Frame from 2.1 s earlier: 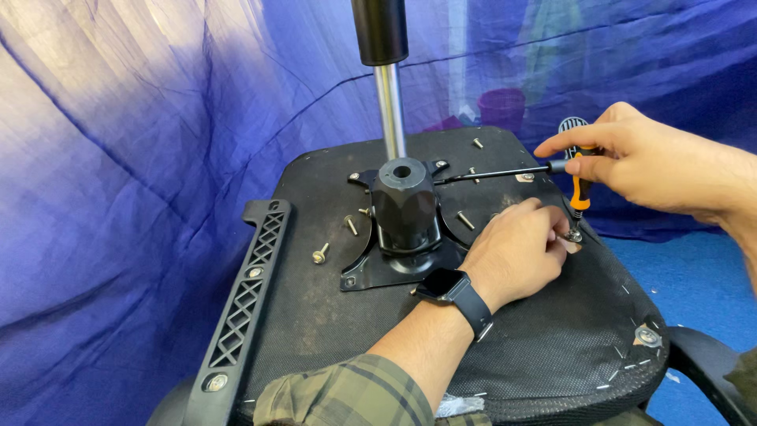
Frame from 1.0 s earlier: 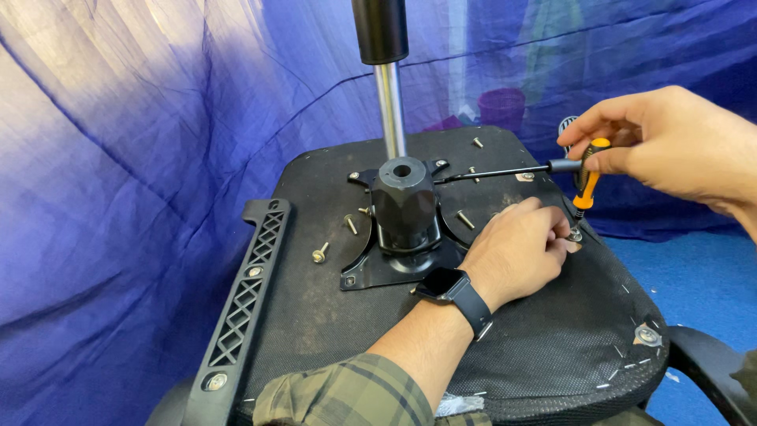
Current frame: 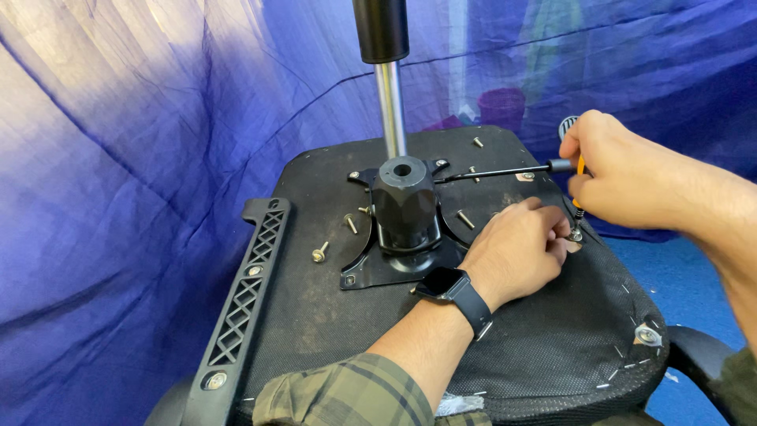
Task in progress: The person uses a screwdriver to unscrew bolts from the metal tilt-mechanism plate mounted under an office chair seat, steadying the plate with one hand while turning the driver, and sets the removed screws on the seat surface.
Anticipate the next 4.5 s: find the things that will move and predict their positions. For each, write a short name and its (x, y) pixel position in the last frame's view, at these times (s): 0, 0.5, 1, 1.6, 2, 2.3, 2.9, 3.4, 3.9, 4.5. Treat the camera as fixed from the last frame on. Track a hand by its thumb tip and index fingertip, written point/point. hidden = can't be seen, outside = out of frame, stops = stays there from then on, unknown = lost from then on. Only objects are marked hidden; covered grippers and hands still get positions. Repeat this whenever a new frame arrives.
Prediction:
orange and black screwdriver: (580, 182) (589, 188) (584, 189) (591, 197) (588, 195) (586, 192) (581, 202) (591, 181) (589, 195) (578, 181)
right hand: (575, 177)/(570, 147) (582, 194)/(572, 172) (570, 168)/(572, 160) (574, 174)/(581, 170) (571, 149)/(589, 129) (563, 165)/(587, 140) (560, 162)/(582, 160) (577, 171)/(583, 152) (585, 168)/(596, 170) (585, 174)/(554, 166)

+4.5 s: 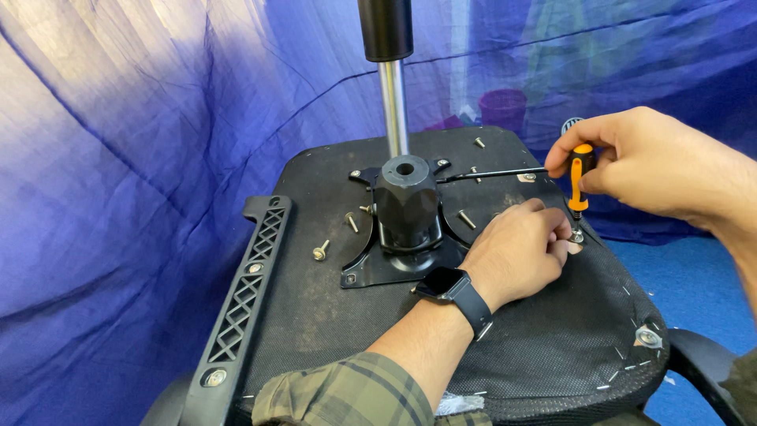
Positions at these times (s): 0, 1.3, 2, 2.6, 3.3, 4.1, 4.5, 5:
orange and black screwdriver: (580, 183) (594, 176) (593, 177) (591, 184) (587, 185) (589, 188) (598, 188) (590, 187)
left hand: (562, 247)/(559, 241) (563, 248)/(561, 240) (566, 248)/(561, 240) (564, 252)/(561, 243) (568, 247)/(570, 218) (571, 246)/(570, 227) stops
right hand: (587, 177)/(556, 169) (611, 142)/(582, 143) (593, 151)/(576, 145) (583, 176)/(581, 163) (572, 169)/(569, 167) (566, 172)/(598, 166) (580, 193)/(584, 178) (572, 196)/(587, 175)

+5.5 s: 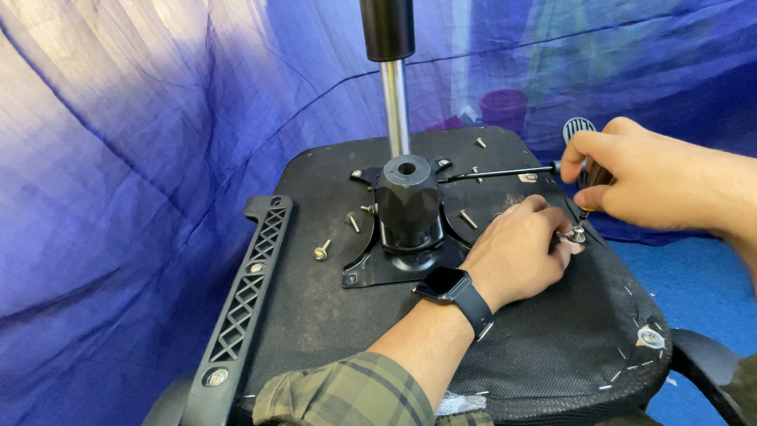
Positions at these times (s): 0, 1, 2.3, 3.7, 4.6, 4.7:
right hand: (581, 203)/(576, 177) (575, 179)/(608, 149) (573, 192)/(570, 173) (565, 169)/(587, 170) (586, 169)/(621, 164) (583, 178)/(602, 174)

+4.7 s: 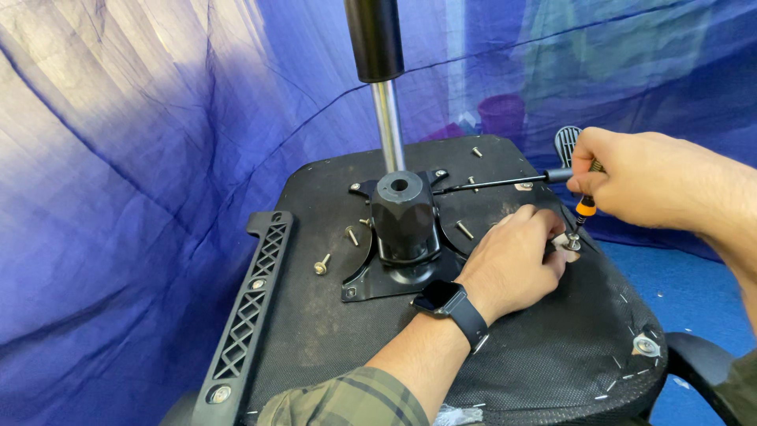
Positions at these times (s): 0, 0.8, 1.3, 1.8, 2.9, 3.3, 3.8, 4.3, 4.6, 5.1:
orange and black screwdriver: (589, 194) (561, 194) (559, 216) (568, 172) (581, 200) (583, 193) (594, 201) (595, 195) (588, 201) (602, 196)
right hand: (579, 184)/(598, 179) (529, 197)/(551, 184) (523, 161)/(529, 158) (543, 167)/(565, 146) (601, 139)/(596, 150) (608, 138)/(580, 160) (617, 146)/(608, 156) (636, 128)/(610, 153) (608, 139)/(606, 155) (624, 143)/(627, 146)

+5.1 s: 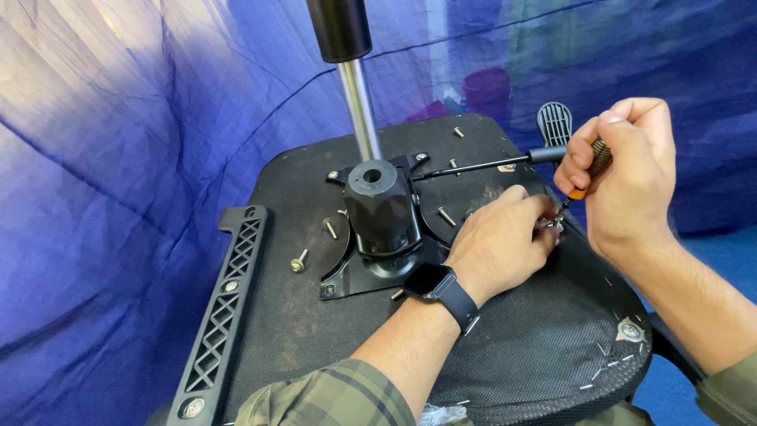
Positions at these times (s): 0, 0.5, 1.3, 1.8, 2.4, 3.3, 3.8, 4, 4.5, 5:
orange and black screwdriver: (588, 173) (587, 166) (581, 171) (579, 167) (572, 171) (572, 174) (572, 176) (569, 172) (570, 175) (588, 166)
right hand: (609, 115)/(612, 119) (624, 99)/(591, 133) (604, 104)/(594, 121) (610, 98)/(584, 116) (597, 102)/(567, 125) (591, 108)/(586, 124) (586, 108)/(588, 128) (588, 104)/(573, 128) (581, 112)/(588, 121) (615, 94)/(604, 122)

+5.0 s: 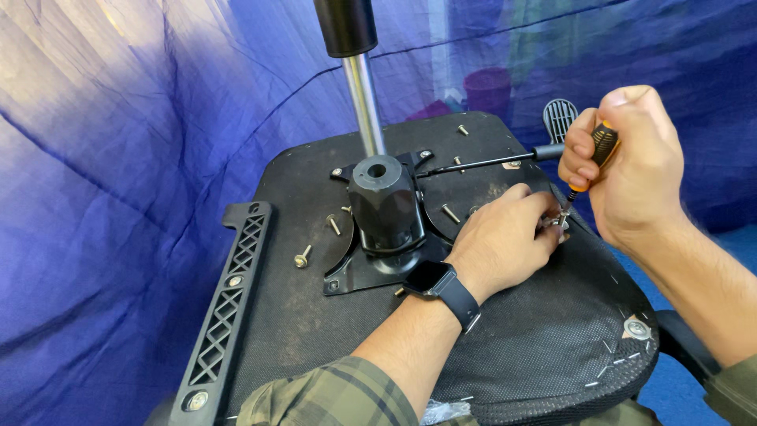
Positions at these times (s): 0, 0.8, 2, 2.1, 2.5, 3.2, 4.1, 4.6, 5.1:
orange and black screwdriver: (591, 162) (584, 167) (573, 169) (575, 168) (573, 181) (578, 172) (579, 161) stops
left hand: (561, 232)/(555, 214) (557, 232)/(558, 211) (560, 230)/(560, 209) (561, 231)/(561, 211) (556, 230)/(555, 212) (555, 230)/(557, 211) (569, 231)/(554, 223) (577, 228)/(553, 211) (575, 219)/(552, 211)
right hand: (618, 91)/(607, 118) (605, 97)/(596, 121) (569, 112)/(592, 133) (571, 124)/(605, 135) (580, 151)/(581, 145) (565, 180)/(566, 156) (560, 163)/(587, 133) (554, 158)/(578, 142) (552, 161)/(576, 152)

